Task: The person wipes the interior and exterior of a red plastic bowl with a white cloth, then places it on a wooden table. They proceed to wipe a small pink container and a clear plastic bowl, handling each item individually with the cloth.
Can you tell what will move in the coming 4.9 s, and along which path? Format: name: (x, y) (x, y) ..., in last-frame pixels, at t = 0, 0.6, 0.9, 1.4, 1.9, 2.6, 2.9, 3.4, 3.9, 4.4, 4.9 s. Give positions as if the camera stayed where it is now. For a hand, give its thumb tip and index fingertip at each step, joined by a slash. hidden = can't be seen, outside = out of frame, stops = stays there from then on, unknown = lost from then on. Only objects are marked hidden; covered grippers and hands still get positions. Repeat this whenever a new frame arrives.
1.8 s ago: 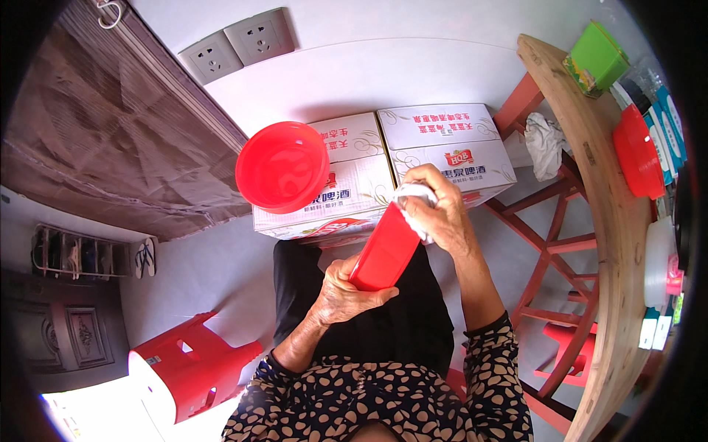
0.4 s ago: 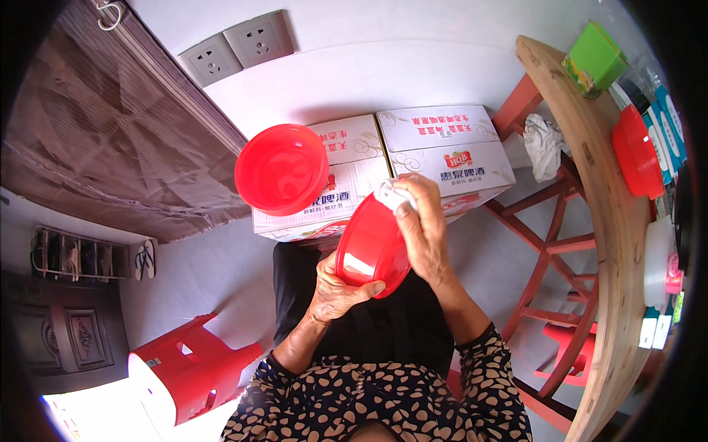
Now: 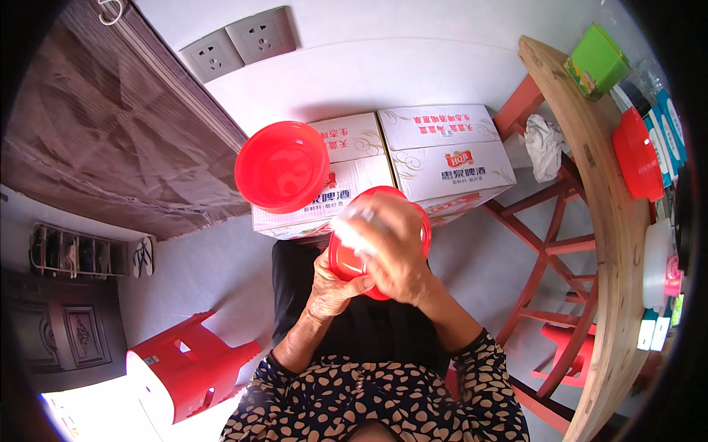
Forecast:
red plastic bowl: (379, 242) (368, 231) (387, 258) (401, 237) (398, 235) (393, 238) (392, 227) (397, 240) (376, 245) (376, 238) (382, 241)
small white cloth: (354, 229) (368, 243) (387, 201) (375, 255) (418, 283) (410, 272) (415, 282) (450, 235) (445, 241) (404, 213) (373, 225)
left hand: (374, 282)/(361, 236) (334, 243)/(344, 222) (368, 253)/(379, 236) (349, 230)/(376, 235) (352, 221)/(371, 210) (350, 228)/(364, 215) (344, 219)/(362, 205) (356, 254)/(365, 279) (338, 254)/(329, 225) (341, 249)/(329, 223) (339, 248)/(335, 226)
right hand: (362, 246)/(353, 218) (373, 263)/(366, 234) (389, 213)/(382, 198) (369, 277)/(366, 265) (416, 289)/(415, 275) (414, 284)/(411, 261) (401, 294)/(414, 279) (451, 238)/(459, 220) (435, 238)/(437, 229) (404, 237)/(397, 217) (378, 237)/(371, 218)

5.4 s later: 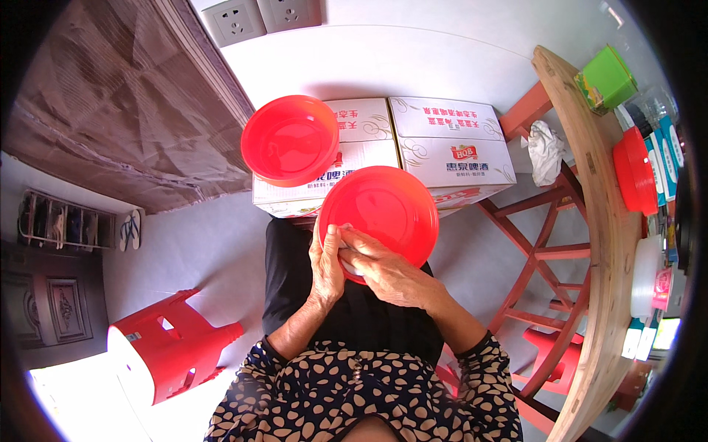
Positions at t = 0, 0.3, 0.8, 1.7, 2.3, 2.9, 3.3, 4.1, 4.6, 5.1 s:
red plastic bowl: (378, 223) (379, 218) (375, 217) (370, 222) (364, 209) (253, 152) (266, 157) (293, 142) (294, 150) (387, 166)
stack of red plastic bowls: (290, 140) (290, 140) (290, 140) (290, 140) (290, 140) (290, 140) (290, 142) (291, 144) (293, 151) (394, 168)
small white cloth: (348, 252) (365, 200) (372, 209) (390, 215) (344, 263) (404, 170) (395, 158) stops
left hand: (333, 226)/(339, 210) (333, 220)/(331, 199) (336, 222)/(328, 200) (335, 228)/(321, 198) (321, 224)/(312, 193) (198, 182)/(207, 160) (220, 179)/(219, 159) (257, 143)/(245, 138) (262, 162)/(258, 148) (331, 167)/(330, 137)
right hand: (358, 270)/(339, 242) (374, 222)/(372, 198) (379, 225)/(378, 193) (383, 235)/(387, 229) (347, 276)/(341, 257) (399, 179)/(407, 159) (361, 153)/(370, 119) (341, 141)/(347, 118) (332, 150)/(338, 147) (430, 196)/(458, 165)

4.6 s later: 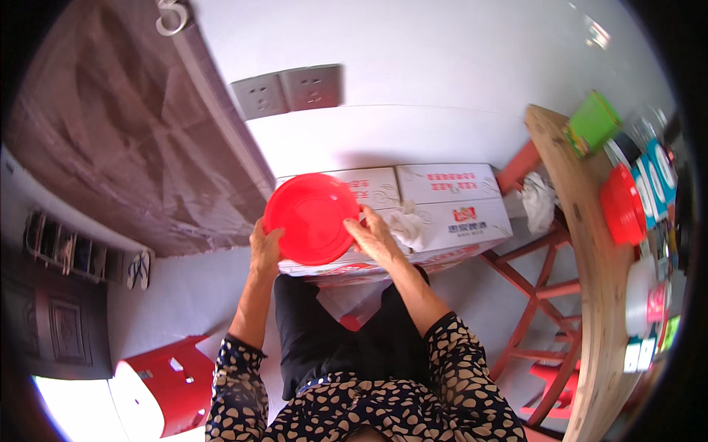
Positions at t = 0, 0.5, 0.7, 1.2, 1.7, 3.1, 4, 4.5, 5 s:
red plastic bowl: (312, 219) (406, 241) (467, 229) (561, 196) (659, 190) (639, 201) stops
stack of red plastic bowls: (312, 221) (422, 245) (486, 228) (579, 188) (668, 192) (636, 202) stops
left hand: (281, 228)/(277, 213) (349, 240)/(347, 212) (403, 221)/(399, 194) (496, 188)/(492, 159) (615, 152)/(607, 128) (609, 170)/(609, 164) (590, 143)/(575, 142) (571, 167)/(569, 158) (593, 288)/(598, 279)
right hand: (347, 220)/(351, 215) (434, 263)/(457, 233) (485, 266)/(509, 238) (560, 254)/(585, 231) (644, 250)/(664, 243) (636, 232)/(637, 244) (607, 285)/(606, 276) (607, 294)/(609, 290) (619, 346)/(616, 352)

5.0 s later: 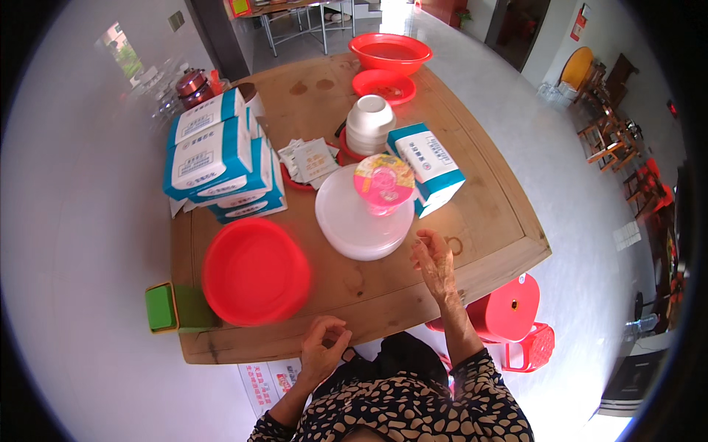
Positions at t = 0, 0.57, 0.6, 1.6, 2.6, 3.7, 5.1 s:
pair of teal and white tissue packs: (426, 167) (419, 167) (419, 167) (418, 164) (427, 115) stops
small pink lidded cup: (384, 185) (384, 185) (384, 185) (372, 192) (382, 192) (460, 175) (463, 172)
left hand: (347, 332)/(339, 323) (373, 234)/(334, 195) (376, 233)/(337, 191) (390, 219)/(364, 182) (398, 218)/(375, 182) (459, 244)/(456, 226) (312, 414)/(297, 419)
right hand: (417, 242)/(422, 230) (411, 213)/(452, 173) (411, 213)/(450, 173) (425, 212)/(440, 174) (424, 210)/(426, 160) (453, 203)/(466, 167) (329, 385)/(321, 387)

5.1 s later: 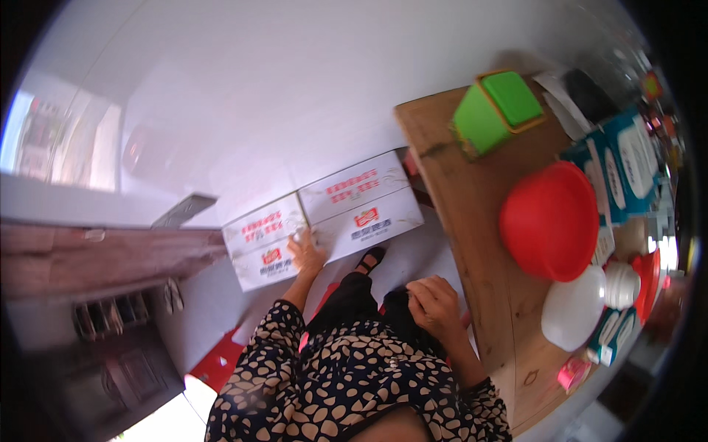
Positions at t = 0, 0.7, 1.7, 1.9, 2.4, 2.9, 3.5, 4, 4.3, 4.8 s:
small white cloth: (301, 240) (454, 314) (546, 351) (538, 351) (582, 364) (571, 367) (558, 372) (556, 373) (562, 377) (542, 386)
small pink lidded cup: (574, 372) (574, 372) (574, 372) (574, 372) (574, 372) (575, 368) (554, 380) (550, 382) (552, 388) (548, 380)
left hand: (321, 246)/(310, 229) (465, 296)/(479, 298) (555, 298)/(544, 266) (561, 294)/(553, 259) (544, 375)/(572, 352) (551, 379)/(575, 352) (528, 391)/(558, 369) (526, 389)/(557, 370) (528, 392)/(559, 370) (522, 380)/(552, 362)
right hand: (413, 296)/(413, 289) (454, 314)/(481, 300) (539, 352)/(555, 352) (533, 354)/(549, 352) (578, 368)/(589, 368) (560, 373)/(579, 366) (548, 379)/(565, 377) (548, 376)/(564, 378) (555, 380)/(567, 381) (534, 390)/(551, 386)

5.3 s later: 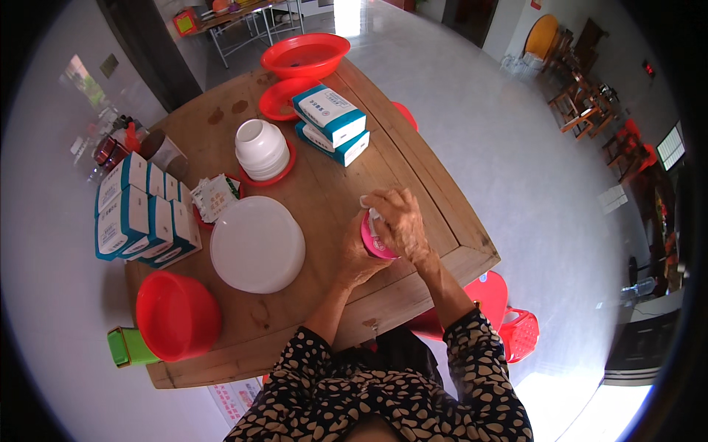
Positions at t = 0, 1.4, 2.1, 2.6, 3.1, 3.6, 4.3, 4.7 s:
small white cloth: (374, 217) (357, 224) (354, 233) (373, 199) (371, 240) (411, 244) (393, 240) (403, 262)
small pink lidded cup: (382, 233) (382, 232) (379, 226) (379, 228) (384, 231) (390, 244) (402, 284) (381, 263)
left hand: (398, 253)/(376, 213) (390, 258)/(367, 218) (373, 253)/(365, 229) (400, 249)/(367, 204) (392, 258)/(363, 214) (390, 264)/(384, 228) (366, 277)/(393, 258) (353, 257)/(372, 237)
right hand: (378, 220)/(369, 206) (360, 220)/(350, 206) (365, 263)/(351, 245) (377, 208)/(369, 189) (381, 259)/(367, 239) (418, 242)/(421, 214) (408, 240)/(390, 231) (401, 290)/(401, 264)

